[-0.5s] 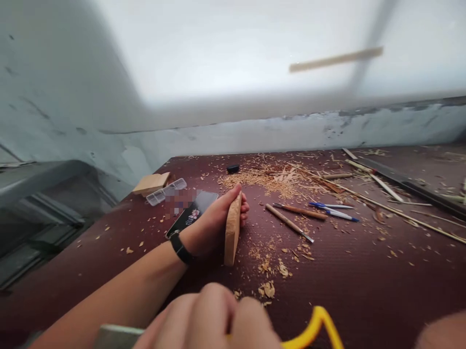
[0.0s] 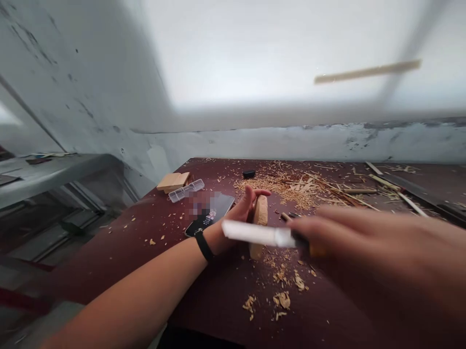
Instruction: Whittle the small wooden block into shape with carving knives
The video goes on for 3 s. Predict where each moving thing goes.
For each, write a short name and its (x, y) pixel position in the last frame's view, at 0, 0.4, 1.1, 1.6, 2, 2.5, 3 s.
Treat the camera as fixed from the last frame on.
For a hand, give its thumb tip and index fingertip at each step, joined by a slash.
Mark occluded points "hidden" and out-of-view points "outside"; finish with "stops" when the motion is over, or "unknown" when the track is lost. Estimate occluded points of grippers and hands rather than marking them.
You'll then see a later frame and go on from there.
small partly carved wooden block: (258, 223) (267, 242) (264, 245) (266, 250) (266, 241) (267, 244) (271, 240)
yellow-handled utility knife: (295, 238) (297, 208) (288, 233) (291, 238) (297, 220) (292, 230) (295, 247)
left hand: (253, 184)/(272, 196) (288, 233)/(279, 206) (308, 244)/(269, 197) (305, 249)/(275, 202) (296, 235)/(271, 198) (302, 231)/(278, 206) (302, 255)/(291, 216)
right hand: (307, 253)/(291, 224) (287, 210)/(303, 222) (287, 246)/(301, 246) (284, 248)/(303, 249) (289, 224)/(302, 229) (284, 238)/(304, 242) (293, 249)/(305, 254)

